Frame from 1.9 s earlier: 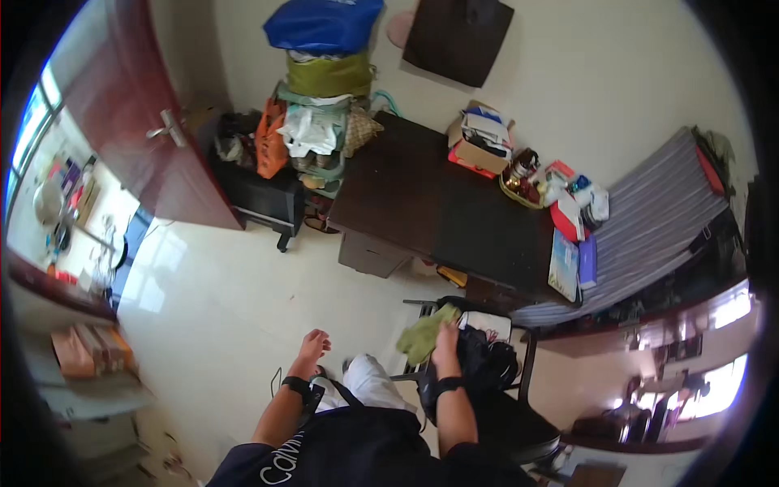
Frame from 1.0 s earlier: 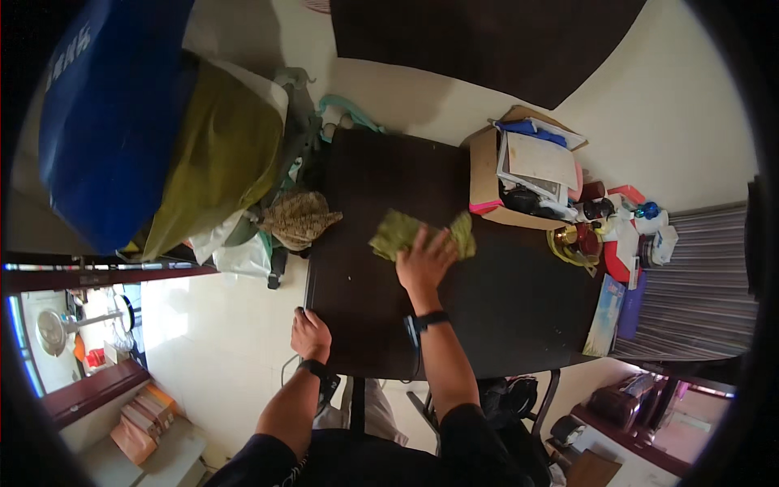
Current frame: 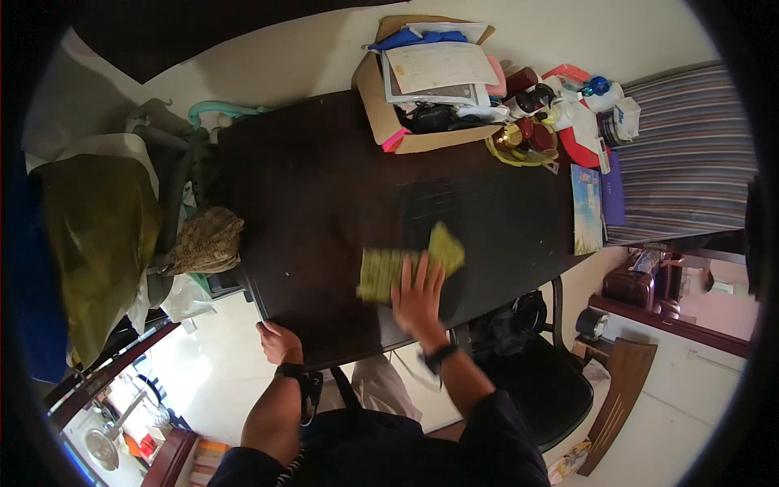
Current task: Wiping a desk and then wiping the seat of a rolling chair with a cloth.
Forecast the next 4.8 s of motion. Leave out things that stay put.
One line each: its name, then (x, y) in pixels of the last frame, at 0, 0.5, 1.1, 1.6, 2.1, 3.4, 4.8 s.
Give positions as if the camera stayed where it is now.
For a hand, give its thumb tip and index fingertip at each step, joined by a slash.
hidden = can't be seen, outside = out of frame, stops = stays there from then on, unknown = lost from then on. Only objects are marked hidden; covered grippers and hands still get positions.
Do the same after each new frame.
green cloth: (410, 265) (421, 188) (435, 251) (417, 287) (461, 250) (420, 283) (359, 291)
right hand: (396, 286)/(409, 261) (403, 206)/(425, 184) (420, 261)/(434, 235) (401, 310)/(402, 284) (449, 240)/(479, 230) (410, 287)/(429, 262) (346, 303)/(352, 275)

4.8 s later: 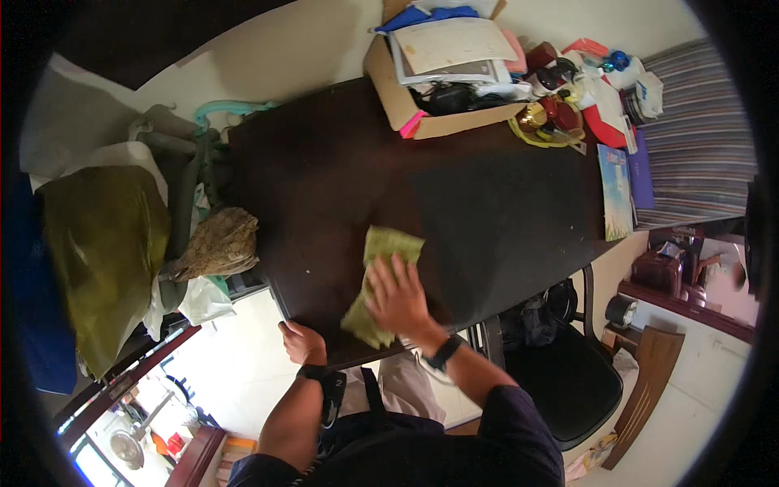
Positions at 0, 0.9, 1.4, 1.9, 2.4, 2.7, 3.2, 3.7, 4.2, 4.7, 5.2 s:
green cloth: (382, 285) (340, 141) (320, 248) (263, 190) (274, 179) (255, 163) (379, 278) (272, 190) (280, 200) (324, 232) (337, 273)
left hand: (288, 320)/(286, 323) (297, 323)/(298, 328) stops
right hand: (369, 298)/(373, 269) (324, 146)/(332, 116) (317, 264)/(303, 237) (264, 220)/(253, 192) (266, 190)/(259, 166) (242, 168)/(239, 142) (372, 292)/(369, 263) (261, 197)/(258, 176) (277, 206)/(276, 191) (317, 228)/(312, 197) (331, 274)/(323, 247)

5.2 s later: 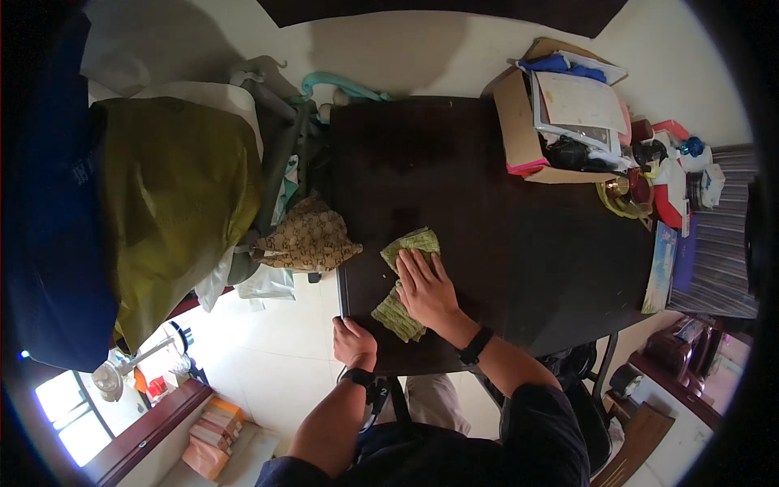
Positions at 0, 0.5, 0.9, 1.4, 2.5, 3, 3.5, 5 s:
green cloth: (408, 284) (389, 241) (471, 262) (448, 291) (383, 320) (363, 227) hidden (482, 312)
left hand: (347, 318)/(345, 324) (347, 319)/(345, 324) (346, 319)/(344, 325) (342, 312)/(339, 318) (396, 335)/(399, 313) (391, 221)/(385, 192) unknown
right hand: (400, 283)/(401, 255) (379, 244)/(383, 215) (456, 251)/(488, 225) (431, 300)/(452, 271) (575, 331)/(569, 341) (570, 328)/(566, 340) (580, 330)/(571, 339) (576, 334)/(568, 343)

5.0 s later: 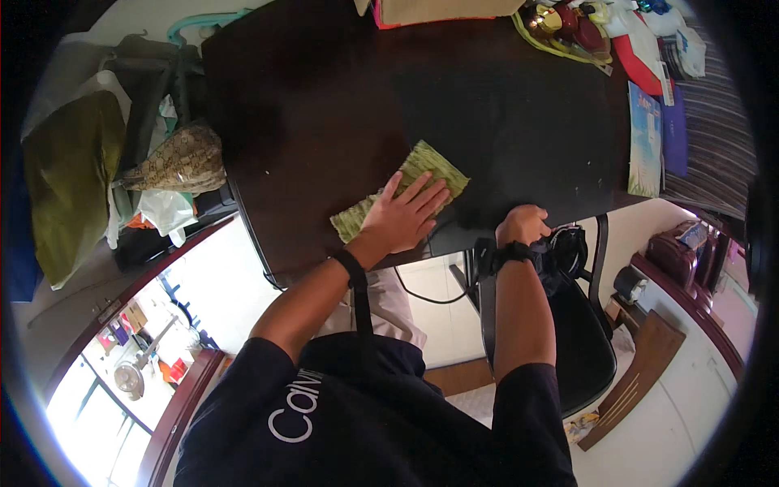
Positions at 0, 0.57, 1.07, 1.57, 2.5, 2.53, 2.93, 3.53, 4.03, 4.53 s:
green cloth: (400, 195) (324, 251) (391, 237) (503, 210) (441, 216) (444, 217) (525, 145) (498, 179) (445, 212) (469, 173)
left hand: (435, 224)/(448, 192) (346, 283)/(363, 267) (407, 268)/(432, 256) (522, 237)/(545, 226) (455, 242)/(467, 220) (458, 240)/(470, 218) (547, 155)/(555, 131) (517, 201)/(526, 174) (465, 231)/(472, 206) (493, 180)/(501, 153)
right hand: (543, 218)/(538, 232) (535, 214)/(541, 229) (534, 213)/(533, 228) (598, 213)/(583, 207) (599, 204)/(578, 200) (599, 205)/(579, 201) (593, 209)/(581, 208) (603, 210)/(584, 209) stops

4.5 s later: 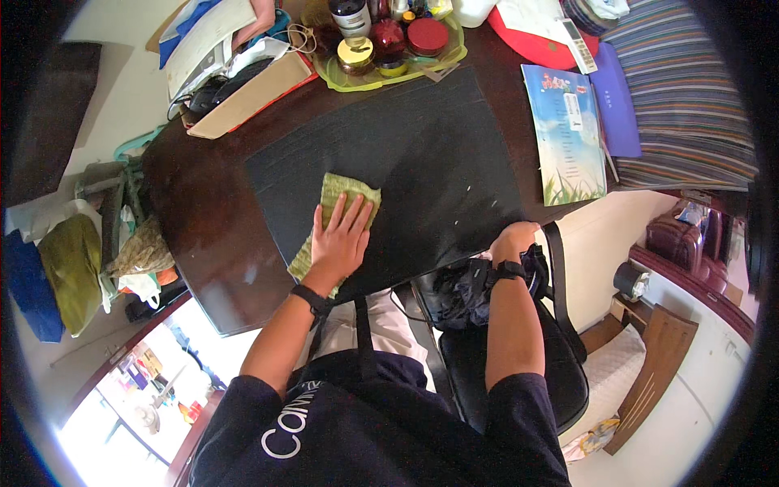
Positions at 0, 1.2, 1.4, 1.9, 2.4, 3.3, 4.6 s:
green cloth: (336, 231) hidden hidden (328, 214) (324, 158) hidden hidden

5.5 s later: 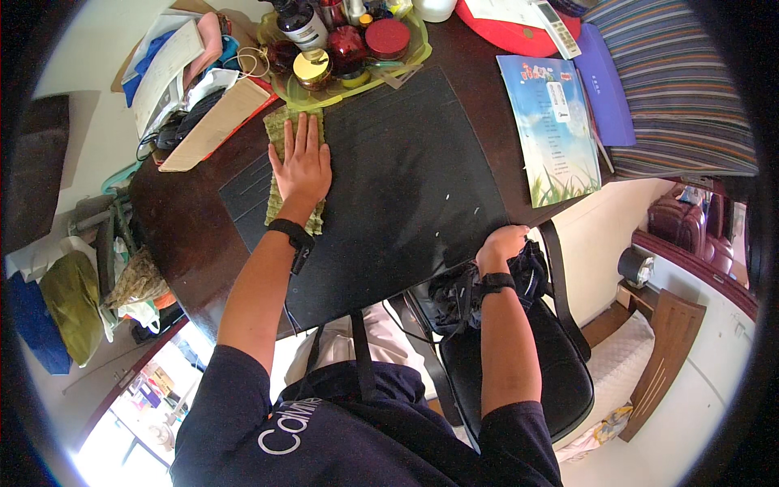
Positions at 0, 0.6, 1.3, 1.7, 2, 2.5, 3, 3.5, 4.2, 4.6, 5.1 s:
green cloth: hidden hidden hidden hidden (296, 170) (344, 216) (407, 106) (423, 111) (417, 206) (439, 169) (442, 173)

